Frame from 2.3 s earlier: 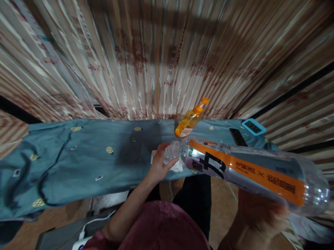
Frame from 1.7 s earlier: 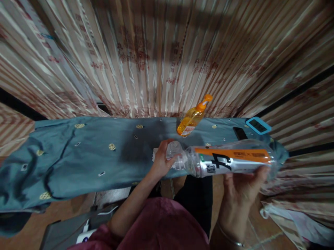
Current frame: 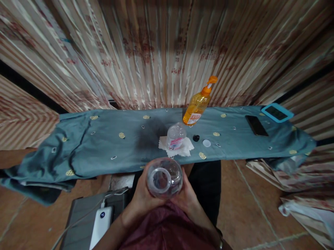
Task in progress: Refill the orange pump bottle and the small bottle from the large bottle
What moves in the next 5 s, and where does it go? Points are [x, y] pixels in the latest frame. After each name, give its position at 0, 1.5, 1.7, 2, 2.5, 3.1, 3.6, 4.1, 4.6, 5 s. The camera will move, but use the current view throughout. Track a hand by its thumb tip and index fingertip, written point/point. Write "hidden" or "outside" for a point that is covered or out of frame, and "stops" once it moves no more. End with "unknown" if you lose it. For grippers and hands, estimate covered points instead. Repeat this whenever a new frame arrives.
large clear bottle with orange label: [164, 178] [122, 130] stops
black bottle cap: [196, 138] [196, 138] [196, 138] [196, 138] [196, 138] [196, 138] [195, 137] [185, 122] [178, 125] [179, 124]
left hand: [168, 192]/[158, 162] [130, 135]/[111, 127] [132, 137]/[114, 129] [127, 142]/[107, 133] [157, 175]/[161, 169] [178, 146]/[164, 127] [179, 142]/[168, 125] [179, 142]/[172, 128] stops
right hand: [181, 168]/[167, 171] [159, 186]/[158, 183] unknown

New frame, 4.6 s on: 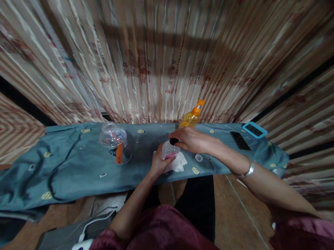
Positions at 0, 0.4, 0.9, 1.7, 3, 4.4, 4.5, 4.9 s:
right hand: [176, 143]/[171, 143] [169, 144]/[174, 141] [176, 143]/[171, 142] [170, 143]/[174, 141] [171, 144]/[173, 138] [174, 138]/[174, 138] unknown

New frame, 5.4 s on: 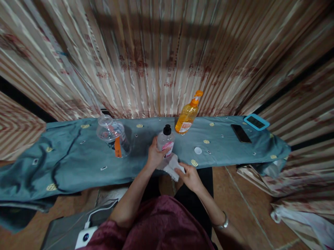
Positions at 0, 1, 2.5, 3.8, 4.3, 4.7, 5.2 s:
small clear bottle with pink label: [165, 142] [172, 143] [175, 145] [167, 141] [172, 141] [174, 145] [179, 146]
black bottle cap: [167, 130] [175, 134] [177, 135] [169, 133] [174, 134] [175, 134] [183, 136]
white paper tissue: [172, 167] [169, 153] [182, 144] [173, 146] [174, 153] [174, 147] [173, 139]
left hand: [170, 147]/[163, 138] [171, 160]/[174, 151] [171, 153]/[169, 144] [171, 150]/[166, 140] [168, 156]/[166, 145] unknown
right hand: [172, 167]/[175, 170] [166, 163]/[170, 150] [169, 152]/[175, 140] [163, 164]/[174, 145] [176, 163]/[177, 151] [174, 176]/[171, 164] [165, 154]/[168, 146]

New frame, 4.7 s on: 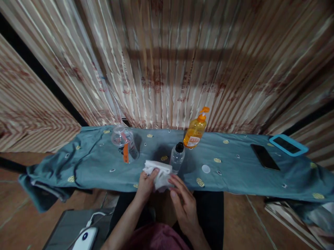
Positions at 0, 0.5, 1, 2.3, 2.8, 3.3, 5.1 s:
small clear bottle with pink label: [177, 158] [184, 160] hidden [181, 154] [176, 155] [176, 155] hidden
black bottle cap: [180, 147] [188, 150] hidden [184, 147] [180, 145] [179, 146] hidden
white paper tissue: [175, 159] [176, 151] [182, 156] [176, 152] [170, 159] [169, 156] [152, 158]
right hand: [173, 190]/[171, 177] [169, 166]/[173, 158] unknown

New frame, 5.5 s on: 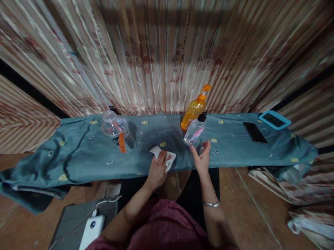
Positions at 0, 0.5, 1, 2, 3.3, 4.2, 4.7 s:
large clear bottle with orange label: [118, 133] [118, 133] [118, 133] [118, 133] [118, 133] [118, 133] [126, 134]
translucent white bottle cap: [204, 150] [204, 150] [204, 150] [204, 150] [204, 150] [202, 150] [172, 149]
white paper tissue: [163, 157] [177, 176] [146, 182] [177, 169] [167, 158] [162, 162] [162, 162]
left hand: [166, 169]/[171, 158] [185, 186]/[188, 176] [138, 177]/[149, 174] [139, 174]/[139, 173] [151, 183]/[152, 180] [134, 144]/[103, 136] [138, 145]/[124, 138]
right hand: [191, 145]/[207, 139] [183, 168]/[187, 155] [147, 170]/[146, 168] [180, 168]/[175, 162] [169, 159]/[169, 145] [197, 149]/[202, 143] [169, 151]/[173, 145]

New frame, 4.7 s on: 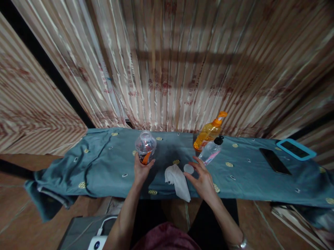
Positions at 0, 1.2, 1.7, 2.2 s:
large clear bottle with orange label: [146, 148] [162, 157] [162, 157] [160, 154]
translucent white bottle cap: [188, 169] [178, 151] [177, 150] [173, 146]
left hand: [154, 160]/[141, 151] [162, 164]/[153, 153] [161, 163]/[152, 152] [160, 163]/[150, 151]
right hand: [185, 170]/[188, 164] [174, 159]/[175, 151] [174, 156]/[181, 152] [174, 152]/[173, 142]

